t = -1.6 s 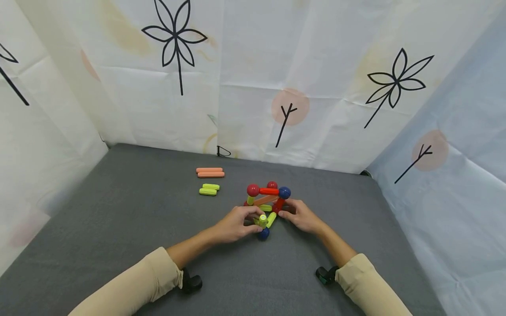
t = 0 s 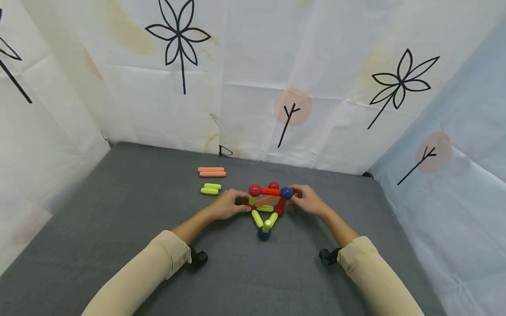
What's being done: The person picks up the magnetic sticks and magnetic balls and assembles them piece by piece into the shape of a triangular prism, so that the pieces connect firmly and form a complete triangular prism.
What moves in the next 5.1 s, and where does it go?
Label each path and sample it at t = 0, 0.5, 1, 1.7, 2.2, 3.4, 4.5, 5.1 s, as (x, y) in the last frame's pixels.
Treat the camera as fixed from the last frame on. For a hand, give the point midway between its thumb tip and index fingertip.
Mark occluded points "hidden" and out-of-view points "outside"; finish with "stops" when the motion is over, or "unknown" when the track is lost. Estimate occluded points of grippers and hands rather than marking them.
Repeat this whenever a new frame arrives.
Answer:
red magnetic ball: (274, 186) (274, 186) (281, 181) (279, 194) (270, 218) stops
long peach magnetic stick: (213, 175) (213, 175) (213, 175) (213, 175) (213, 175) (213, 175) (213, 175) (218, 165)
left hand: (251, 206) (251, 206) (251, 206) (251, 206) (251, 206) (251, 207) (206, 174) (208, 168)
right hand: (285, 196) (277, 187) (280, 183) (278, 195) (269, 220) (280, 209) stops

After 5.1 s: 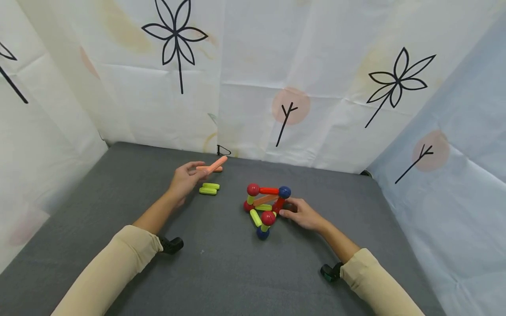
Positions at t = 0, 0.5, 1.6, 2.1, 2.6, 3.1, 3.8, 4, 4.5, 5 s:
long peach magnetic stick: (216, 165) (226, 180) (257, 210) stops
short lime-green magnetic stick: (208, 191) (208, 191) (208, 191) (208, 191) (208, 191) (210, 194) (254, 203) (259, 202) stops
left hand: (206, 168) (225, 184) (259, 217) (234, 201) (207, 191) (210, 195) (251, 203) (257, 202) (259, 205) (255, 228)

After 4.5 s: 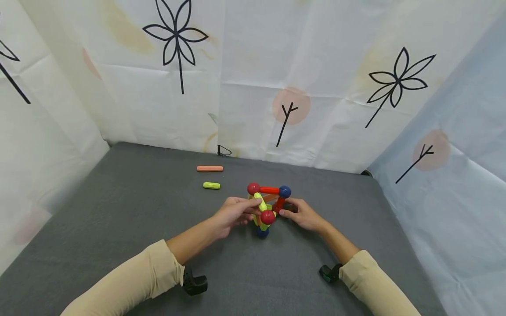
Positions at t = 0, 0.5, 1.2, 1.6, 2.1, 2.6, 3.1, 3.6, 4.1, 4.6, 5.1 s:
short lime-green magnetic stick: (265, 226) (263, 227) (247, 210) (248, 205) stops
red magnetic ball: (268, 217) (266, 217) (249, 198) stops
long peach magnetic stick: (257, 212) (256, 212) (258, 202) (260, 199) stops
short lime-green magnetic stick: (260, 202) (259, 202) (261, 190) stops
long peach magnetic stick: (210, 169) (210, 169) (210, 169) (210, 169) (210, 169) (210, 169) (209, 171) (209, 167) (226, 203) (259, 215) (262, 210)
left hand: (259, 205) (255, 228) (245, 215) (244, 210) (224, 185) (202, 164) (202, 171) (202, 171) (228, 207) (261, 220) (262, 218)
right hand: (277, 209) (277, 210) (274, 226) stops

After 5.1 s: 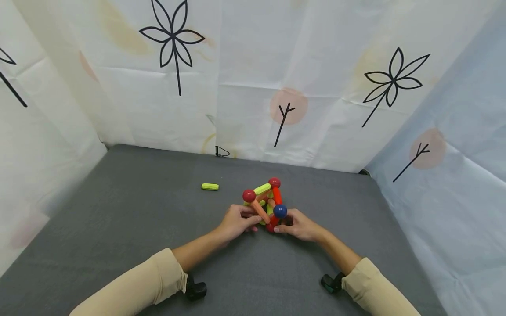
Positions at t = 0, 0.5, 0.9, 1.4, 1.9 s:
short lime-green magnetic stick: (210, 186) (210, 186) (210, 187) (233, 181) (263, 202)
left hand: (260, 218) (220, 192) (205, 185) (228, 180) (259, 199)

